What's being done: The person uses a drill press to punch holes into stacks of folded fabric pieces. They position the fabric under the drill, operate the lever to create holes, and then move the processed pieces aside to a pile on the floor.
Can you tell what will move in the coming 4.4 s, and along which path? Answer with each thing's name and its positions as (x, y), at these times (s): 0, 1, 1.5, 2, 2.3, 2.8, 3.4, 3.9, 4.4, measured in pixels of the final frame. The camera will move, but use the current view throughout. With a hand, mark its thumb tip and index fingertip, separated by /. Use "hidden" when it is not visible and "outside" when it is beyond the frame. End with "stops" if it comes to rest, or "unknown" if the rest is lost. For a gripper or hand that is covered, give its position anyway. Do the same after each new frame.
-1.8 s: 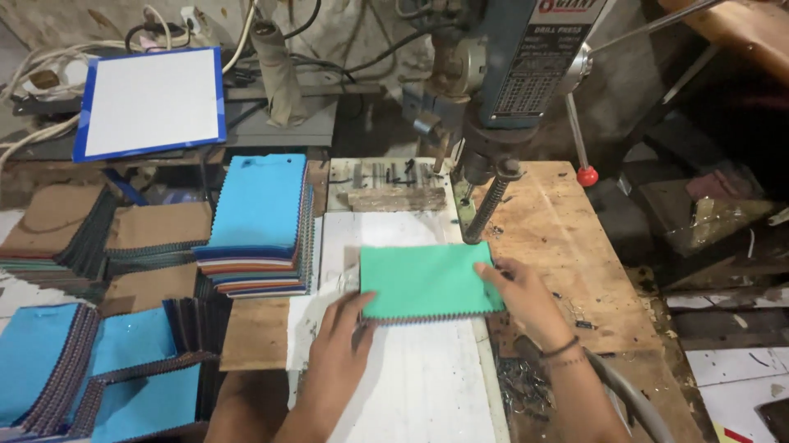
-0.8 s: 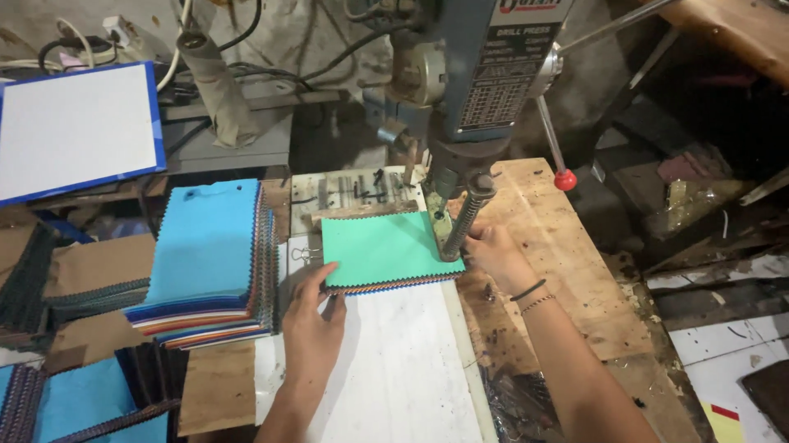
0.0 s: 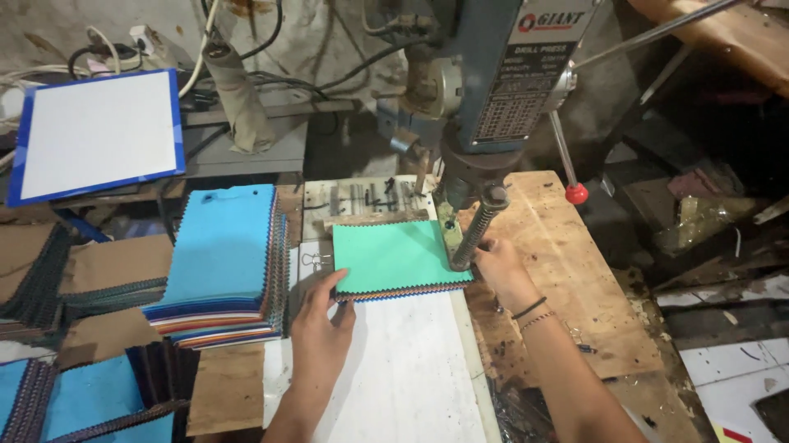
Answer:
drill press lever with red knobs: (567, 79) (567, 79) (567, 79) (567, 79) (578, 98) (584, 54) (579, 67) (576, 77) (573, 83)
left hand: (351, 305)/(345, 272) (397, 306)/(372, 238) stops

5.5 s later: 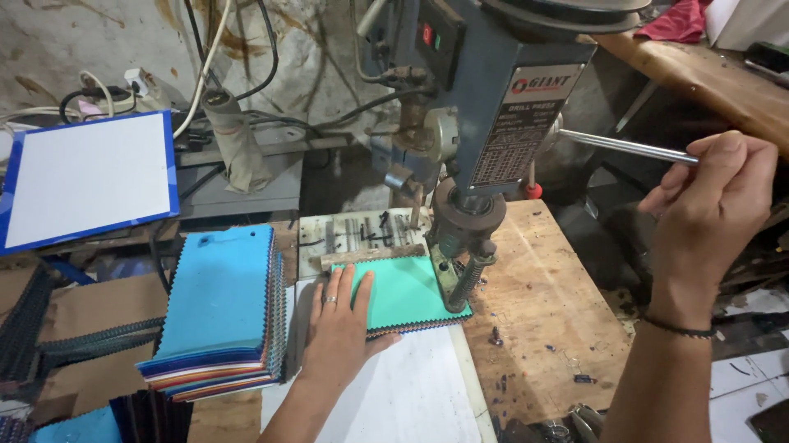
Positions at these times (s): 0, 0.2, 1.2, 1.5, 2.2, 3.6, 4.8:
right hand: (739, 136)/(702, 154) (736, 142)/(700, 158) (590, 127)/(631, 198) (596, 145)/(647, 187) (597, 154)/(634, 202) (596, 167)/(609, 210) (592, 174)/(591, 214)

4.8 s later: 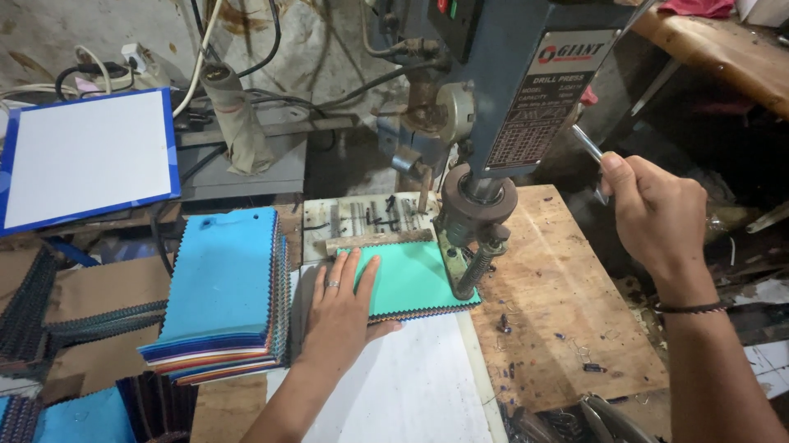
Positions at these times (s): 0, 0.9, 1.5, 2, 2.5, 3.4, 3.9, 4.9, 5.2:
right hand: (612, 159)/(608, 202) (591, 163)/(607, 200) (588, 168)/(611, 208) (587, 168)/(603, 209) (591, 182)/(608, 211) (576, 170)/(589, 202) (572, 169)/(584, 201) (567, 168)/(579, 199) (565, 168)/(576, 197)

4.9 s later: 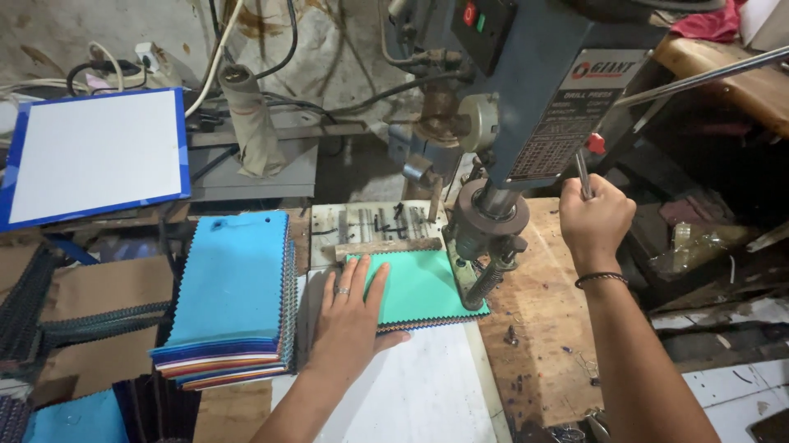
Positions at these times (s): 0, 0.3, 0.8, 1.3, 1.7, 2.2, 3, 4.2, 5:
green and blue fabric swatch stack: (413, 288) (413, 288) (414, 288) (415, 287) (415, 285) (417, 284) (410, 285) outside outside
drill press lever with red knobs: (582, 153) (582, 155) (583, 161) (583, 166) (586, 169) (585, 158) (590, 110) (593, 116) (593, 116)
wooden-handled screwdriver: hidden hidden hidden hidden hidden hidden hidden (616, 437) outside
left hand: (409, 337)/(384, 267) (410, 338)/(384, 267) (410, 337)/(384, 266) (410, 337)/(384, 265) (411, 335)/(385, 264) (409, 336)/(386, 265) (350, 329)/(375, 280) (448, 441)/(387, 416) (441, 417)/(421, 378)
right hand: (581, 182)/(593, 213) (578, 182)/(590, 212) (576, 179)/(587, 208) (577, 183)/(586, 202) (560, 166)/(569, 193) (581, 181)/(594, 212) (587, 111)/(593, 102) outside/(603, 393) outside

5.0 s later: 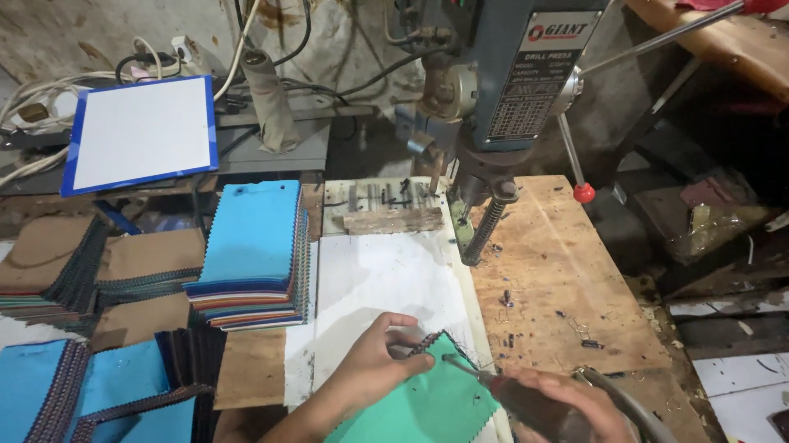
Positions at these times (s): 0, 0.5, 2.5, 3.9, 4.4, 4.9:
green and blue fabric swatch stack: (422, 401) (421, 402) (422, 383) (413, 389) stops
wooden-handled screwdriver: (512, 393) (495, 402) (556, 386) stops
left hand: (431, 356)/(417, 327) (435, 361)/(420, 336) outside/(378, 400) (415, 406)/(402, 344) (440, 413)/(422, 355) (371, 404)/(358, 380)
right hand: (518, 438)/(535, 377) (497, 427)/(492, 354) (507, 364)/(505, 332) unknown

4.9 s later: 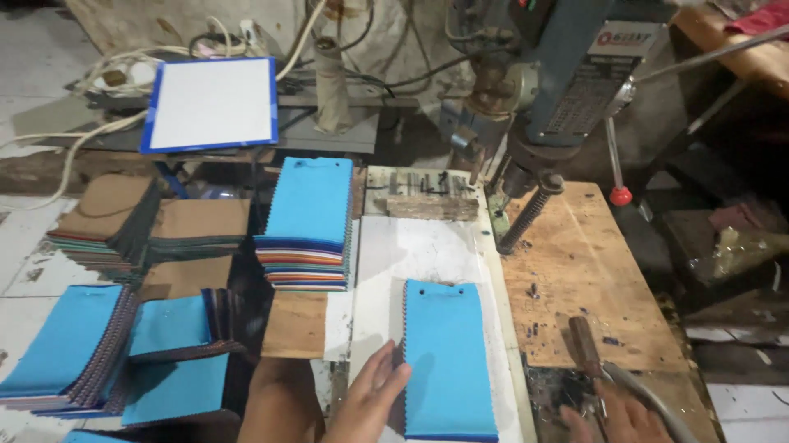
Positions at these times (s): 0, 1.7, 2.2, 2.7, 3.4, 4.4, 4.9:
green and blue fabric swatch stack: (446, 358) (434, 376) (406, 317) (375, 251) (290, 183) (298, 180) (276, 174)
left hand: (407, 362)/(391, 345) (364, 356)/(365, 347) unknown

